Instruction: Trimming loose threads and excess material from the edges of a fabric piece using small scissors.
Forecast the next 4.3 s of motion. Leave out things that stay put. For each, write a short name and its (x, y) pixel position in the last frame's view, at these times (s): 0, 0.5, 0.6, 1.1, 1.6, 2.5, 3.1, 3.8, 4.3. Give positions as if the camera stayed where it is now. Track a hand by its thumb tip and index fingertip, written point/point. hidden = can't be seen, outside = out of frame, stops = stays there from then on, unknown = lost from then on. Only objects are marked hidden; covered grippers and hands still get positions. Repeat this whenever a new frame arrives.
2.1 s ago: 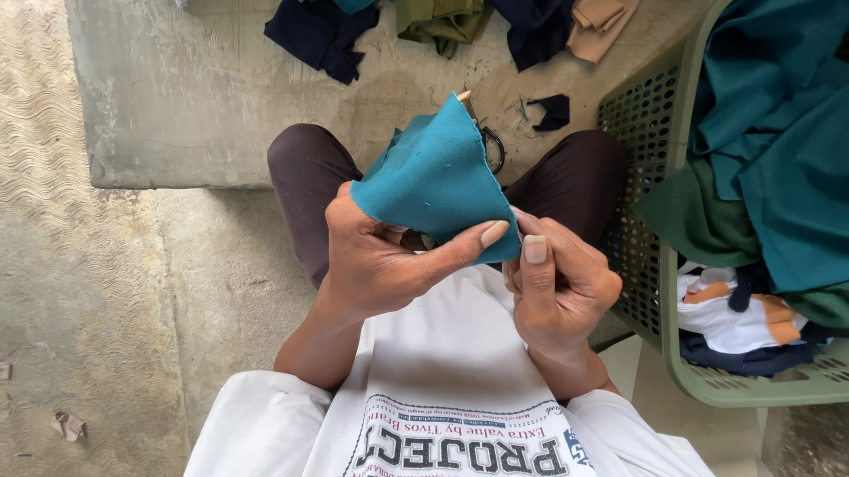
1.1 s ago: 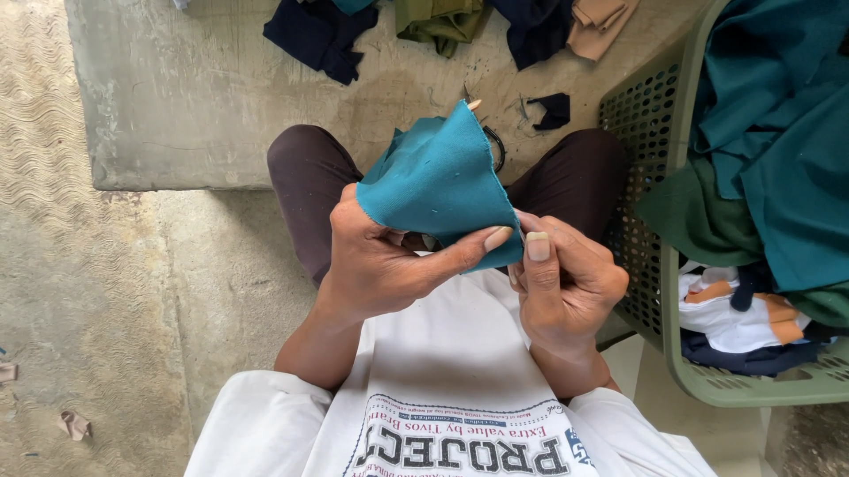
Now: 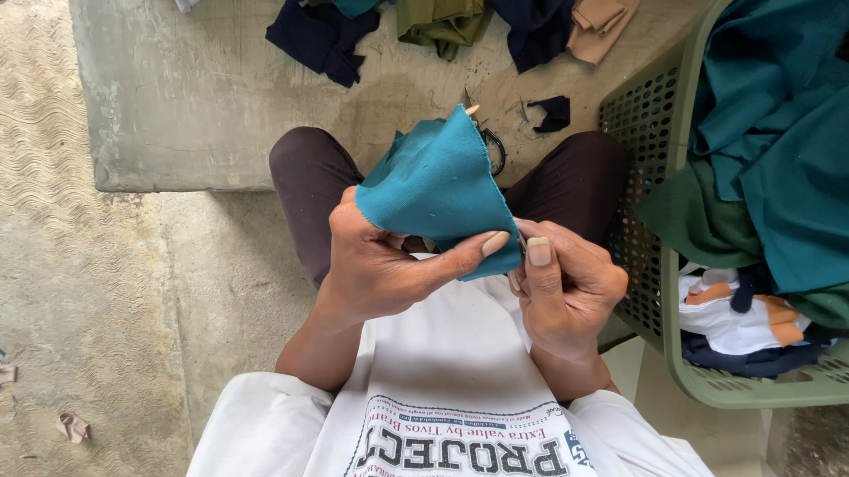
left hand: (499, 241)/(434, 253) (498, 240)/(443, 247) (499, 243)/(445, 247) (501, 242)/(446, 242) (501, 242)/(442, 247) (500, 245)/(447, 246) (504, 249)/(464, 244) stops

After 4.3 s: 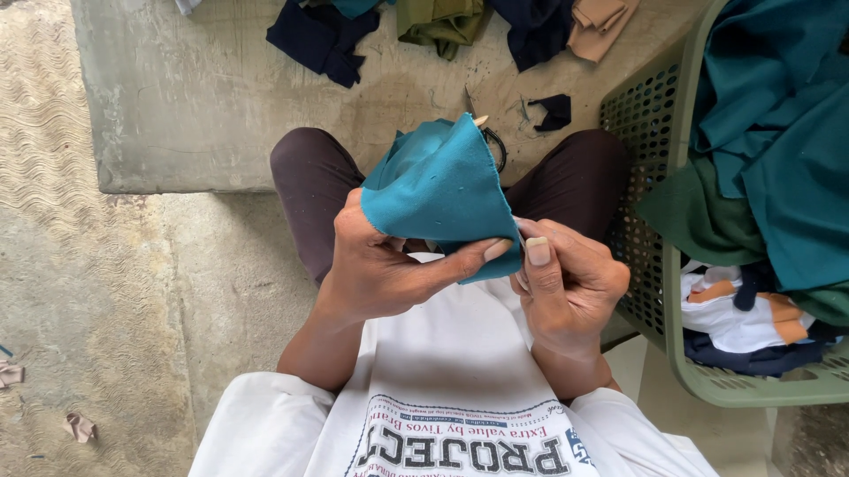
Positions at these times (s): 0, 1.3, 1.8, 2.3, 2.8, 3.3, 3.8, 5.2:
small red-handled thread snips: (523, 249) (526, 250) (524, 251) (524, 252) (524, 252) (527, 247) (551, 248) (531, 238)
left hand: (501, 248)/(462, 244) (502, 247)/(471, 241) (502, 252)/(468, 244) (502, 254)/(469, 243) (502, 254)/(472, 245) (506, 253)/(472, 245) (499, 254)/(473, 243) (500, 216)/(440, 245)
right hand: (536, 246)/(512, 225) (541, 249)/(516, 221) (537, 246)/(518, 225) (539, 249)/(515, 225) (541, 252)/(519, 226) (540, 243)/(512, 236) (502, 233)/(513, 222) (547, 239)/(524, 202)

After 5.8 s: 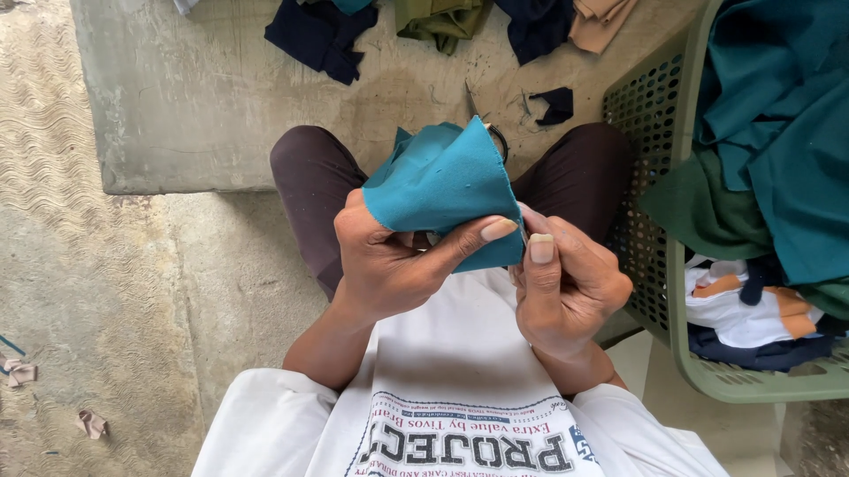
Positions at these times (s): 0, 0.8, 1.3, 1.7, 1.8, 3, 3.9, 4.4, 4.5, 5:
left hand: (503, 229)/(430, 252) (501, 232)/(423, 256) (499, 229)/(418, 259) (502, 233)/(443, 253) (503, 236)/(445, 253) (501, 237)/(428, 260) (506, 236)/(444, 255) (511, 237)/(441, 256) (509, 236)/(438, 258) (507, 237)/(453, 253)
right hand: (539, 240)/(521, 211) (539, 245)/(518, 214) (536, 239)/(517, 221) (541, 241)/(514, 216) (543, 242)/(514, 219) (545, 248)/(508, 253) (545, 245)/(515, 221) stops

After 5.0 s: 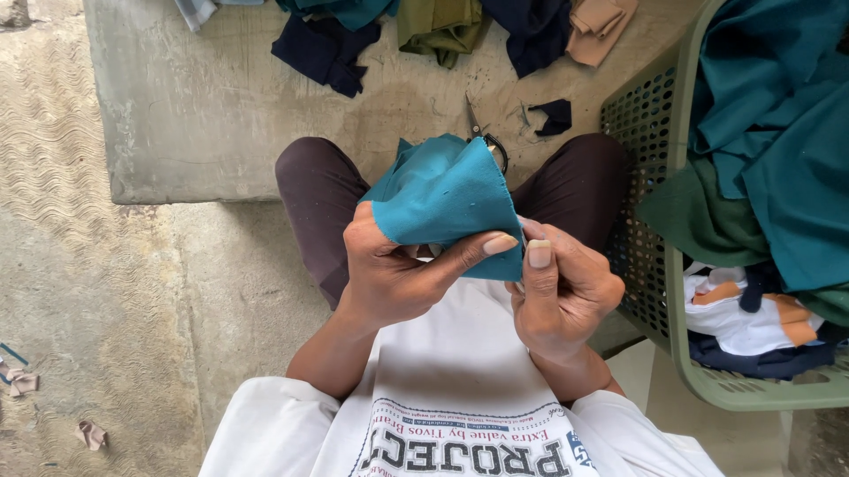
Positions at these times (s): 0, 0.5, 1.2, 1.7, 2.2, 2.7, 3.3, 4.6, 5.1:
left hand: (503, 241)/(451, 257) (504, 243)/(464, 249) (505, 246)/(473, 245) (505, 246)/(470, 244) (505, 246)/(458, 258) (503, 247)/(464, 252) (503, 247)/(473, 248) (506, 250)/(466, 255) (506, 248)/(477, 247)

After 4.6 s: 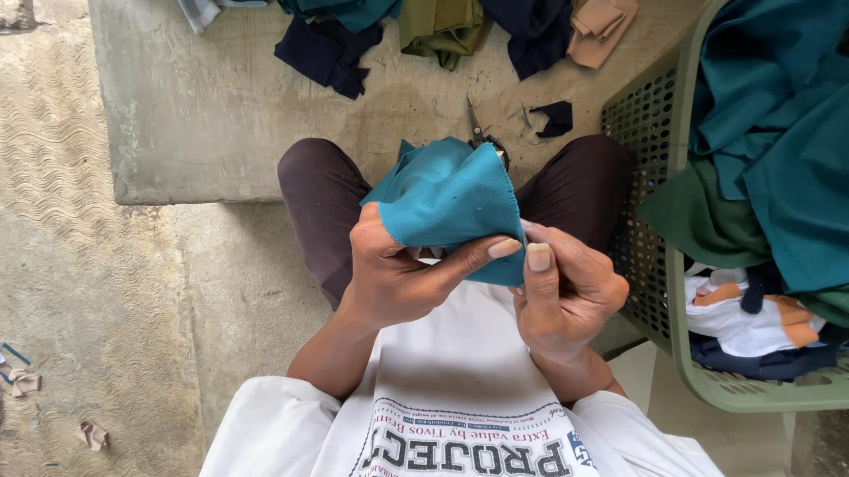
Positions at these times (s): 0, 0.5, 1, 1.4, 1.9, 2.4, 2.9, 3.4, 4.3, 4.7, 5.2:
teal fabric piece: (454, 204) (453, 205) (452, 205) (453, 205) (455, 205) (451, 198) (449, 198) (450, 200) (449, 191) (441, 191) (441, 202)
small red-handled thread snips: (525, 254) (523, 255) (523, 255) (524, 256) (538, 251) (570, 205) (578, 202) (614, 202) (559, 227) (542, 244) (520, 247)
left hand: (507, 248)/(467, 254) (507, 246)/(479, 245) (507, 248)/(473, 250) (507, 248)/(470, 255) (509, 247)/(458, 260) (500, 248)/(425, 263) (491, 244)/(466, 247) (491, 242)/(461, 248) (490, 203)/(487, 201) (482, 211)/(477, 205) (484, 220)/(471, 224)
right hand: (540, 252)/(526, 229) (535, 249)/(523, 227) (539, 252)/(522, 225) (539, 255)/(524, 225) (556, 253)/(531, 222) (543, 197)/(520, 201) (553, 187)/(526, 189) (565, 177)/(548, 207) (515, 218)/(508, 215) (567, 231)/(523, 189) (535, 242)/(517, 210)

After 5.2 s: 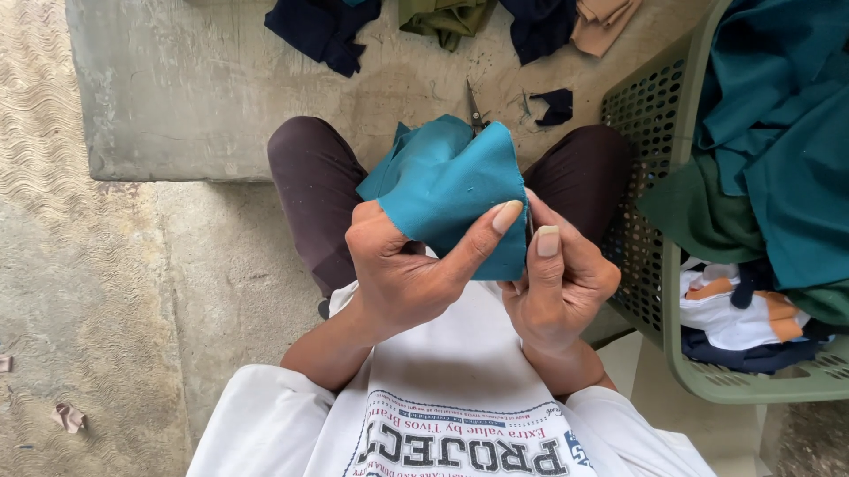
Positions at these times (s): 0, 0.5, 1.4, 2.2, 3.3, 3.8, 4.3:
teal fabric piece: (454, 189) (458, 192) (465, 194) (463, 197) (468, 198) stops
left hand: (499, 210)/(486, 213) (501, 214)/(489, 215) (509, 216)/(498, 222) (507, 222)/(495, 230) (512, 223)/(494, 228) (521, 219)/(507, 215) (516, 228)/(508, 218)

